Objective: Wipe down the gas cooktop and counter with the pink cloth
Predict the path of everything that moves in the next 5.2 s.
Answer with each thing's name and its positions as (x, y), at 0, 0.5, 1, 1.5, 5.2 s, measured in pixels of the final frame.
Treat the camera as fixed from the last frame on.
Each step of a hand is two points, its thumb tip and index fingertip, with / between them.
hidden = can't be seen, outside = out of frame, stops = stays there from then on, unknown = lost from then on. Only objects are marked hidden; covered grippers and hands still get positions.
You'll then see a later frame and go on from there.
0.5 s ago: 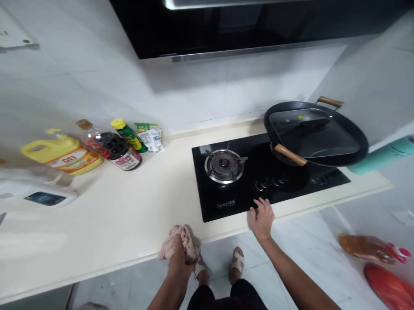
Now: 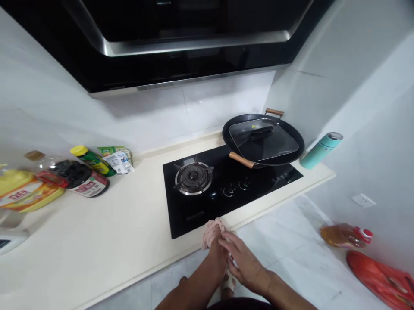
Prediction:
pink cloth: (213, 232) (212, 227) (246, 215) (284, 209) hidden
left hand: (216, 225)/(225, 230) (194, 245)/(194, 248) (194, 225)/(191, 218) stops
right hand: (231, 260)/(218, 239) (202, 246)/(198, 233) (247, 228)/(240, 213) (290, 200)/(293, 191) unknown

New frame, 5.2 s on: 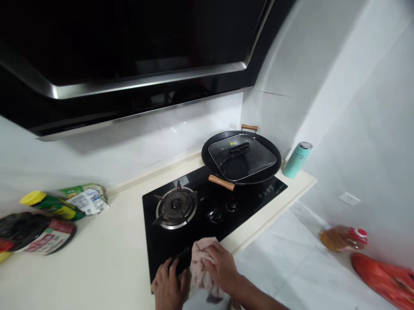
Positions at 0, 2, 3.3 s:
pink cloth: hidden (223, 196) (193, 268)
left hand: (181, 270)/(177, 260) (181, 273)/(178, 264) (181, 280)/(176, 266)

